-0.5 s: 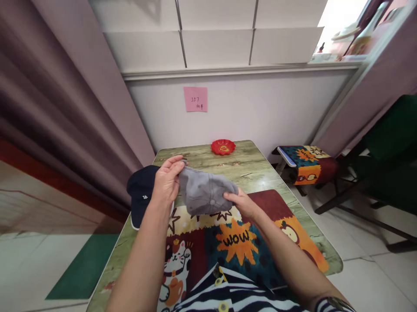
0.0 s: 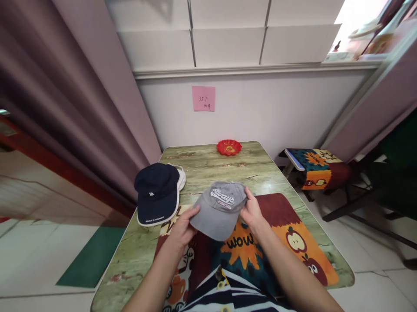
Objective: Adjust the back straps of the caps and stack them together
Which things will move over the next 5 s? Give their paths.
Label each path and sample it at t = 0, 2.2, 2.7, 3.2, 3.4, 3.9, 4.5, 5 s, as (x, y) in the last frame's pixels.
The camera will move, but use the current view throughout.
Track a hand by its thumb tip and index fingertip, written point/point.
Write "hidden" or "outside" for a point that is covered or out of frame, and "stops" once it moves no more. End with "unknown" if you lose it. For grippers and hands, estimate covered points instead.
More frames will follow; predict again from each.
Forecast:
gray baseball cap with white lettering: (220, 209) (156, 192) stops
left hand: (202, 207)/(203, 206) (202, 158)/(214, 181) (202, 167)/(218, 189) (215, 177)/(219, 190) (217, 190)/(217, 195) (221, 210)/(217, 203) (202, 179)/(207, 182) (148, 170)/(138, 172)

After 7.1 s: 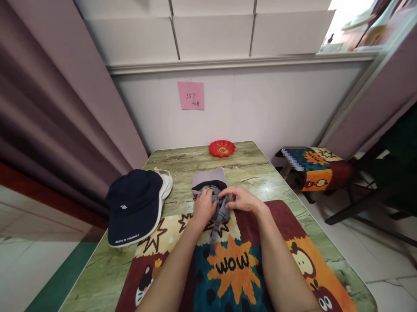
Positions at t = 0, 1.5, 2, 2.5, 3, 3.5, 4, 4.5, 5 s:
gray baseball cap with white lettering: (211, 191) (205, 177) stops
left hand: (217, 201)/(216, 192) (193, 174)/(192, 174) (198, 175)/(195, 171) (204, 175)/(199, 172) (207, 177)/(206, 172) (197, 172)/(196, 168) (200, 176)/(199, 172) stops
right hand: (230, 206)/(220, 198) (214, 171)/(213, 165) (212, 167)/(209, 169) (203, 172)/(205, 176) (206, 169)/(208, 175) (217, 168)/(215, 168) (220, 158)/(222, 162) (205, 169)/(207, 172) (205, 169)/(206, 172)

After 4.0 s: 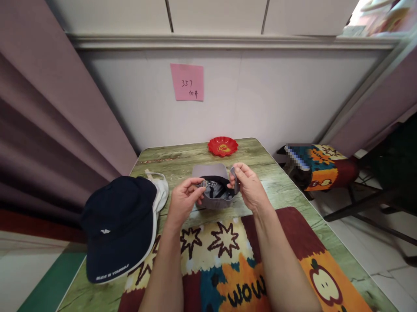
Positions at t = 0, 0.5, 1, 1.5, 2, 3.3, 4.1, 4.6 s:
left hand: (206, 188)/(204, 182) (208, 188)/(205, 181) (209, 187)/(205, 180) (209, 187)/(205, 180) (209, 187)/(207, 181) (207, 186)/(202, 186) (196, 183)/(195, 188) (201, 186)/(199, 191)
right hand: (233, 167)/(233, 170) (214, 180)/(214, 183) (213, 178)/(213, 181) (211, 179)/(212, 185) (211, 180)/(212, 185) (209, 187)/(205, 180) (207, 190)/(203, 183) (208, 201)/(204, 179)

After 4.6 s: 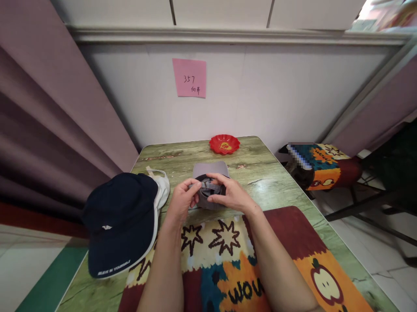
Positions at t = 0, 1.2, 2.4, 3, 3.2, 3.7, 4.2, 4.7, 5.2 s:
left hand: (203, 183)/(201, 189) (199, 178)/(207, 187) (212, 186)/(210, 188) (213, 186)/(209, 189) (214, 187)/(210, 189) (216, 187)/(212, 190) (215, 188)/(211, 191) stops
right hand: (210, 198)/(206, 177) (212, 185)/(203, 181) (214, 176)/(216, 181) (216, 182)/(216, 185) (215, 183)/(216, 187) (216, 185)/(217, 188) (213, 186)/(214, 186) (211, 193)/(207, 186) (211, 190)/(209, 182)

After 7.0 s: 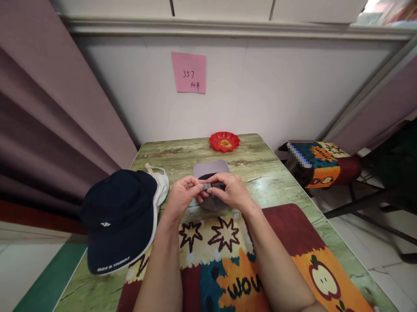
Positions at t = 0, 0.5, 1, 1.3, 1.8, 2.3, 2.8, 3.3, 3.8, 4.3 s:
gray baseball cap with white lettering: (212, 184) (212, 185) (212, 185) (212, 185) (213, 185) (213, 184) (205, 189) (193, 181) (215, 174) (208, 170)
left hand: (206, 185)/(200, 187) (198, 181)/(192, 183) (206, 182)/(205, 180) (212, 185)/(210, 186) (212, 186)/(210, 188) (213, 196)/(209, 190) (185, 170)/(187, 175) (148, 171)/(159, 165) (181, 170)/(193, 175) (196, 172)/(193, 169)
right hand: (210, 189)/(205, 183) (221, 181)/(219, 182) (211, 185)/(213, 189) (212, 184)/(215, 190) (213, 184)/(220, 194) (215, 181)/(219, 191) (236, 190)/(222, 168) (224, 185)/(221, 179) (235, 166)/(231, 165) (221, 167)/(217, 162)

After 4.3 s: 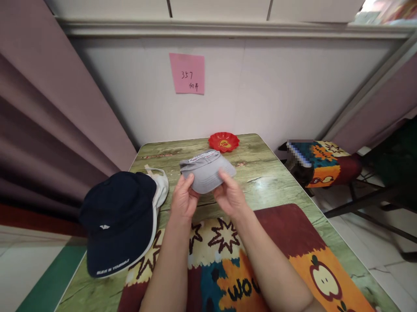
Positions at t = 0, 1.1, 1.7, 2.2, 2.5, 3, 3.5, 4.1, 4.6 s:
gray baseball cap with white lettering: (207, 171) (267, 164) (269, 173) (272, 175) (271, 176) (274, 180) stops
navy baseball cap with white trim: (119, 221) (119, 221) (119, 221) (119, 221) (119, 221) (119, 221) (119, 224) (128, 218) (112, 223)
left hand: (195, 173)/(192, 170) (217, 181)/(214, 183) (225, 240)/(223, 221) (224, 241)/(223, 222) (224, 242)/(223, 223) (224, 250)/(222, 228) (99, 192)/(89, 184) (115, 194)/(112, 186) (88, 192)/(85, 190)
right hand: (219, 168)/(216, 163) (275, 172)/(280, 172) (277, 187)/(279, 188) (286, 192)/(287, 191) (284, 192)/(286, 193) (271, 214)/(276, 200) (221, 209)/(219, 209) stops

